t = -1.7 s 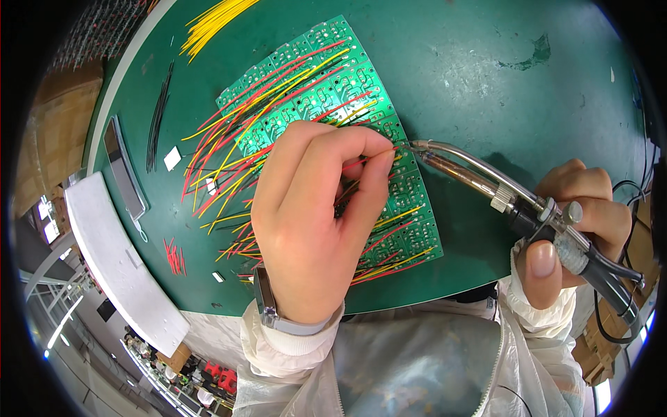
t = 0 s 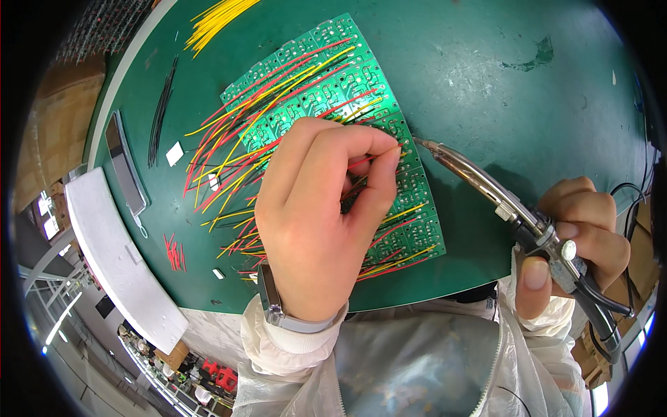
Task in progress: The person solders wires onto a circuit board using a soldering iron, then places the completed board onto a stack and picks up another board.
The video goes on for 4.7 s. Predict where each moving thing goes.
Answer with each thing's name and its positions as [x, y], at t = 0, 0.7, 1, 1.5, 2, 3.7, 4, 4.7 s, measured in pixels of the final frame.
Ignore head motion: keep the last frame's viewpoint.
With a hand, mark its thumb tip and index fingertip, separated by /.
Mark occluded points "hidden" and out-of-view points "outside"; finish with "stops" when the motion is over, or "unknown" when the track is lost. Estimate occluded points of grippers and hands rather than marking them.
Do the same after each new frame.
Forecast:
soldering iron with solder feeder: [529, 227] [592, 236] [585, 247] [585, 248] [576, 235] [533, 267] [526, 275] [539, 267]
left hand: [383, 154]/[378, 148] [292, 135]/[289, 100] unknown
right hand: [512, 277]/[568, 232] [571, 249]/[605, 229] [556, 238]/[591, 223] [561, 241]/[593, 229] [555, 252]/[594, 232] [507, 282]/[553, 256] [504, 292]/[544, 266] [520, 307]/[564, 269]

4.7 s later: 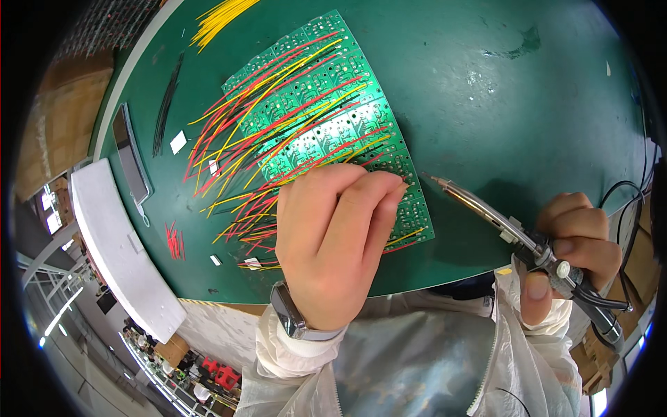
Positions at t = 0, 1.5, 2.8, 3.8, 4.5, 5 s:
soldering iron with solder feeder: [537, 250] [586, 250] [561, 218] [529, 266] [521, 273] [514, 284]
red wire: hidden hidden [388, 217] [405, 213] stops
left hand: [374, 188]/[378, 181] outside [366, 230]/[373, 221] [372, 223]/[383, 217] stops
right hand: [518, 291]/[563, 253] [564, 240]/[596, 230] [536, 258]/[573, 207] [510, 304]/[560, 265] [503, 303]/[551, 269] [498, 316]/[541, 288]

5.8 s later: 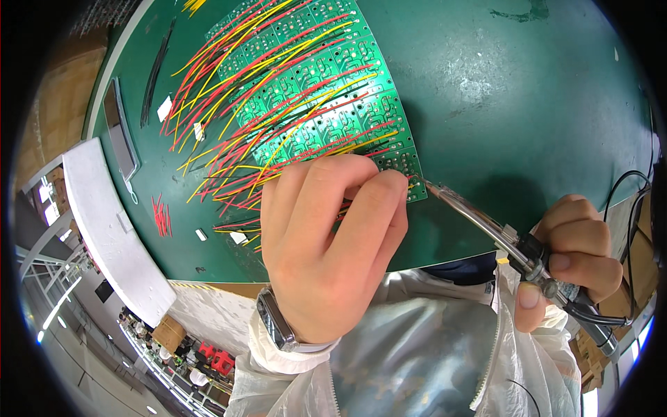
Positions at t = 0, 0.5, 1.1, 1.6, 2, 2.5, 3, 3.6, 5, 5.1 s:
soldering iron with solder feeder: [529, 264] [563, 217] [582, 168] [574, 152] [580, 146] [573, 153] [568, 156] [568, 195] [572, 188] [575, 183]
green circuit board with red and yellow wires: [321, 104] [321, 104] [321, 104] [310, 93] [284, 99] [279, 113] [276, 111] hidden hidden hidden
left hand: [369, 195]/[387, 184] [375, 198]/[384, 184] [287, 211]/[275, 206] [328, 243]/[339, 198] [282, 220]/[287, 196] [281, 229]/[273, 195] [273, 230]/[255, 177] unknown
right hand: [510, 297]/[557, 270] [542, 248]/[593, 216] [554, 168]/[597, 158] [544, 144]/[583, 130] [554, 150]/[589, 136] [546, 158]/[585, 139] [536, 165]/[577, 144] [527, 193]/[579, 170] [529, 185]/[592, 170] [532, 181]/[597, 167]

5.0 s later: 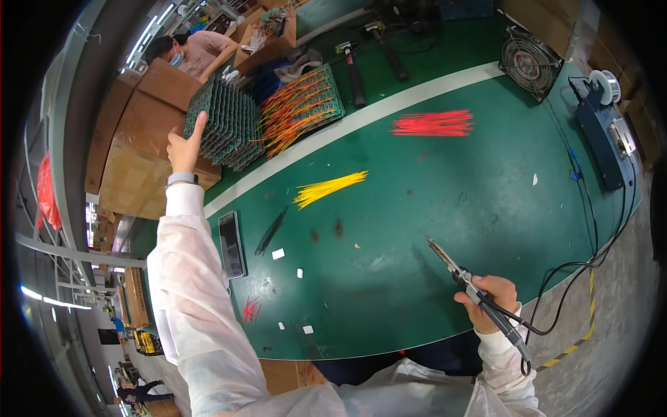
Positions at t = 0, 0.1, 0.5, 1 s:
green circuit board without wires: [198, 115] [198, 115] [199, 109] [219, 194]
left hand: [204, 117]/[172, 131] [204, 114]/[178, 129] [207, 112]/[186, 123] [179, 269]/[233, 199]

